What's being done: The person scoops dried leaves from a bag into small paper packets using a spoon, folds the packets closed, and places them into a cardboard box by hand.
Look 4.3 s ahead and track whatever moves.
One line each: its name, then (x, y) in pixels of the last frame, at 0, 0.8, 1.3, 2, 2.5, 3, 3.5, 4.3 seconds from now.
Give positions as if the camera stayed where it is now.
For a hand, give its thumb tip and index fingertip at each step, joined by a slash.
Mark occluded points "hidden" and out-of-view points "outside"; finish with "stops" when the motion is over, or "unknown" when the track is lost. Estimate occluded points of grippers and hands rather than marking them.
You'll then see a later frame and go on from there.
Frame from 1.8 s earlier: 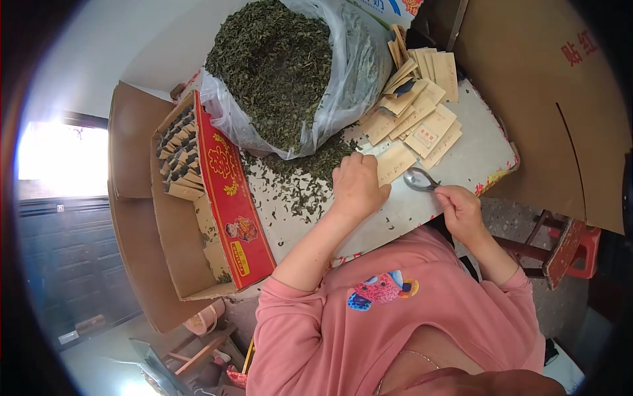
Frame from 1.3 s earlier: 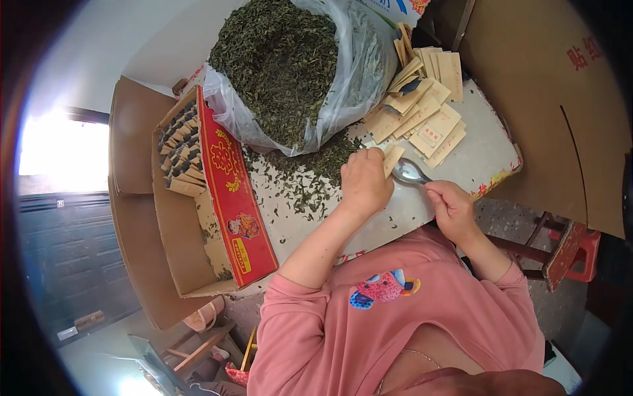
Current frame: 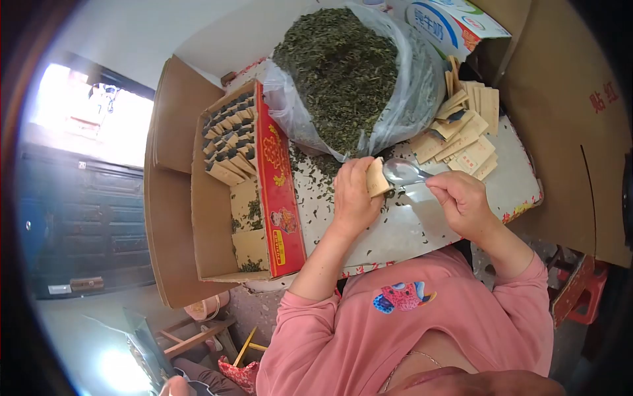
metal spoon: (407, 174) (390, 176) (368, 120) (368, 113) (375, 150) (367, 133) (355, 123) (379, 143)
kraft paper packet: (377, 178) (370, 182) (355, 173) (348, 159) (355, 162) stops
left hand: (376, 186)/(371, 159) (371, 184)/(362, 172) (358, 175)/(345, 163) (364, 162)/(339, 153) (369, 166)/(344, 155) (367, 168)/(344, 159) (366, 168)/(341, 159) (372, 168)/(346, 157)
right hand: (435, 188)/(432, 183) (408, 161)/(407, 167) (379, 106)/(379, 112) (383, 108)/(380, 111) (395, 145)/(390, 143) (395, 145)/(390, 141) (357, 110)/(358, 114) (398, 130)/(396, 135)

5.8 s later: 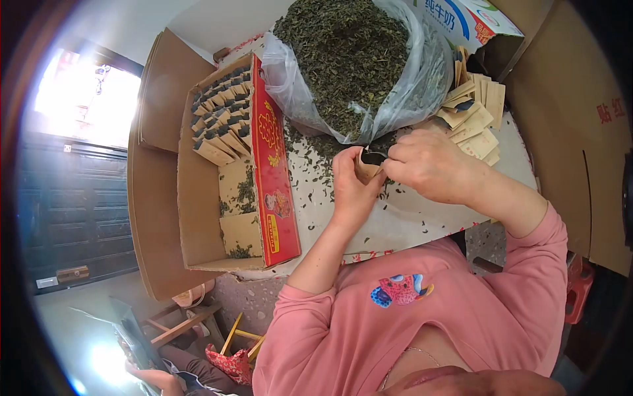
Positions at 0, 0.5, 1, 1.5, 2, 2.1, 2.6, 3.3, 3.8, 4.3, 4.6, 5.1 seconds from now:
metal spoon: (376, 154) (409, 159) (412, 175) (411, 187) (415, 189) (417, 188) (436, 181) (443, 182) (441, 182) (442, 181) (446, 169) (413, 153)
kraft paper packet: (369, 166) (361, 171) (205, 159) (214, 146) hidden hidden hidden hidden hidden hidden hidden hidden
kraft paper packet: (458, 115) (458, 115) (458, 115) (458, 115) (458, 115) (458, 115) (458, 115) (475, 107) (474, 108) (474, 106) (437, 152) (394, 194)
left hand: (380, 172)/(360, 149) (376, 178)/(351, 155) (237, 163)/(208, 145) (252, 154)/(231, 145) (233, 144)/(209, 126) (291, 178)/(273, 151) (414, 201)/(419, 189) (465, 112)/(463, 107) (461, 116)/(458, 116) (462, 113)/(460, 112) (420, 158)/(414, 160) (381, 211)/(369, 214)
right hand: (407, 176)/(400, 169) (437, 164)/(434, 162) (434, 176)/(430, 177) (433, 188)/(429, 189) (439, 191)/(434, 190) (441, 192)/(437, 190) (458, 190)/(453, 187) (462, 192)/(457, 189) (460, 191)/(455, 190) (460, 193)/(455, 190) (456, 197)/(456, 184) (411, 217)/(425, 175)

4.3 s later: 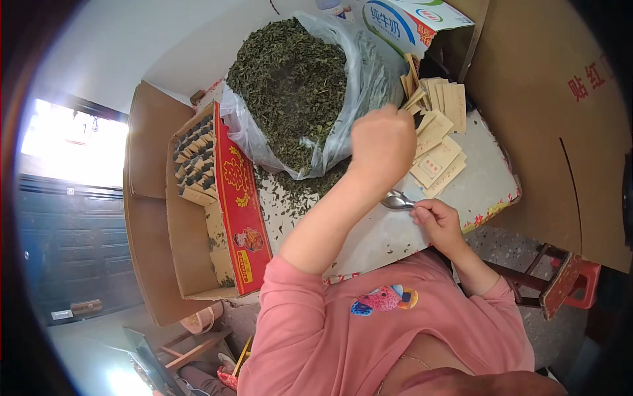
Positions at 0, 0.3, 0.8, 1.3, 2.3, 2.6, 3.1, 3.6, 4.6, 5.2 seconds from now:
metal spoon: (399, 201) (397, 190) (358, 181) (333, 190) (457, 159) (451, 162) (424, 169) (416, 171) (404, 182) (353, 214)
kraft paper packet: (415, 121) (369, 181) (342, 223) (358, 226) (439, 224) (355, 209) (385, 235) (340, 260) (312, 214) (328, 222)
left hand: (401, 132)/(399, 131) (347, 192)/(341, 195) (327, 242)/(317, 245) (344, 255)/(331, 217) (424, 239)/(416, 242) (349, 229)/(344, 232) (366, 251)/(358, 251) (322, 265)/(317, 265) (293, 224)/(293, 222) (311, 238)/(308, 227)
right hand: (419, 211)/(414, 208) (410, 217)/(410, 203) (367, 241)/(370, 202) (351, 242)/(348, 205) (455, 206)/(465, 178) (449, 208)/(459, 180) (425, 216)/(434, 187) (420, 217)/(427, 188) (412, 224)/(415, 196) (378, 237)/(372, 226)

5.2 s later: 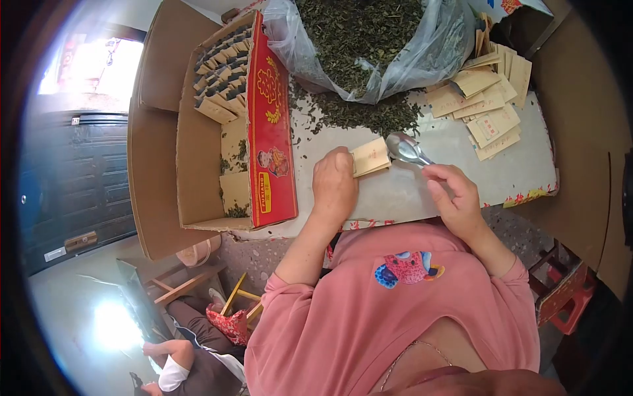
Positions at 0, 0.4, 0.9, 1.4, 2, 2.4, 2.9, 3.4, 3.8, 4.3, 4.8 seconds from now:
metal spoon: (408, 151) (403, 153) (400, 162) (400, 177) (405, 159) (401, 137) (427, 119) (404, 138) (406, 130) (396, 121) (372, 110)
kraft paper packet: (369, 157) (366, 158) (381, 161) (388, 174) (355, 153) (347, 130) (364, 122) (377, 118) (353, 127) (361, 127) (358, 128)
left hand: (348, 172)/(349, 158) (343, 170)/(347, 145) (367, 176)/(365, 141) (377, 180)/(379, 154) (349, 161)/(345, 144) (343, 141)/(333, 121) (366, 132)/(352, 115) (378, 129)/(367, 110) (356, 135)/(343, 116) (363, 137)/(347, 113) unknown
right hand: (432, 185)/(428, 171) (428, 183)/(424, 172) (417, 186)/(409, 175) (406, 173)/(403, 172) (432, 154)/(426, 158) (420, 138)/(414, 139) (443, 140)/(438, 133) (410, 132)/(406, 128) (422, 129)/(416, 124) (413, 121)/(407, 120) (402, 125)/(397, 124)

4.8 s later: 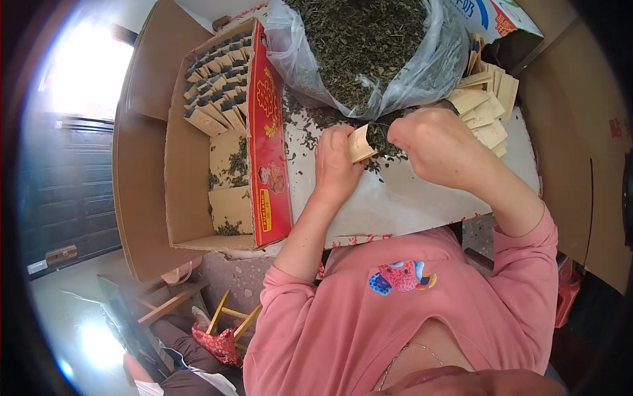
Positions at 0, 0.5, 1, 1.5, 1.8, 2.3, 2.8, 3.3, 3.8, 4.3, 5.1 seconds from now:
metal spoon: (381, 129) (406, 142) (391, 141) (398, 131) (390, 135) (405, 141) (396, 133) (379, 130) (361, 126) (367, 134) (388, 131)
kraft paper packet: (358, 144) (355, 145) (360, 146) (365, 134) (366, 136) (352, 147) (360, 142) (363, 138) (354, 140) (355, 145) (352, 146)
right hand: (410, 143)/(405, 143) (434, 152)/(428, 151) (412, 137)/(408, 137) (418, 146)/(410, 139) (403, 142)/(397, 138) (424, 142)/(417, 140) (410, 121)/(406, 123) (402, 117)/(397, 117) (397, 143)/(393, 141) (398, 158)/(396, 154) (425, 142)/(418, 137)

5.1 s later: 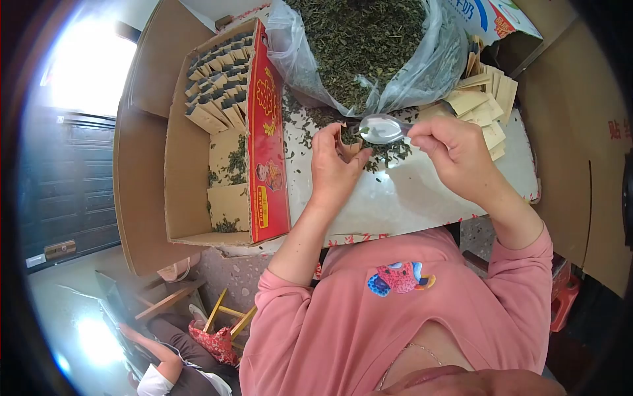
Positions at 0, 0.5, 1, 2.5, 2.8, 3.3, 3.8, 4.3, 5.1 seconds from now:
metal spoon: (384, 130) (368, 137) (415, 122) (406, 166) (405, 170) (415, 175) (441, 153) (423, 131) (384, 136)
kraft paper packet: (349, 145) (356, 149) (335, 150) (217, 119) hidden hidden hidden hidden hidden
kraft paper packet: (467, 102) (467, 102) (467, 102) (467, 102) (467, 102) (476, 100) (462, 127) (420, 190) (390, 178)
left hand: (363, 152)/(341, 126) (367, 158)/(346, 131) (356, 163)/(321, 127) (218, 91)/(201, 75) (430, 116)/(435, 93) (453, 119)/(454, 116) (437, 134)/(434, 130) (401, 185)/(393, 186) (409, 196)/(396, 157)
right hand: (421, 141)/(413, 135) (410, 165)/(397, 152) (444, 146)/(440, 139) (429, 179)/(425, 174) (427, 186)/(423, 180) (434, 191)/(431, 186) (446, 186)/(448, 171) (413, 208)/(436, 155) (388, 201)/(397, 158)

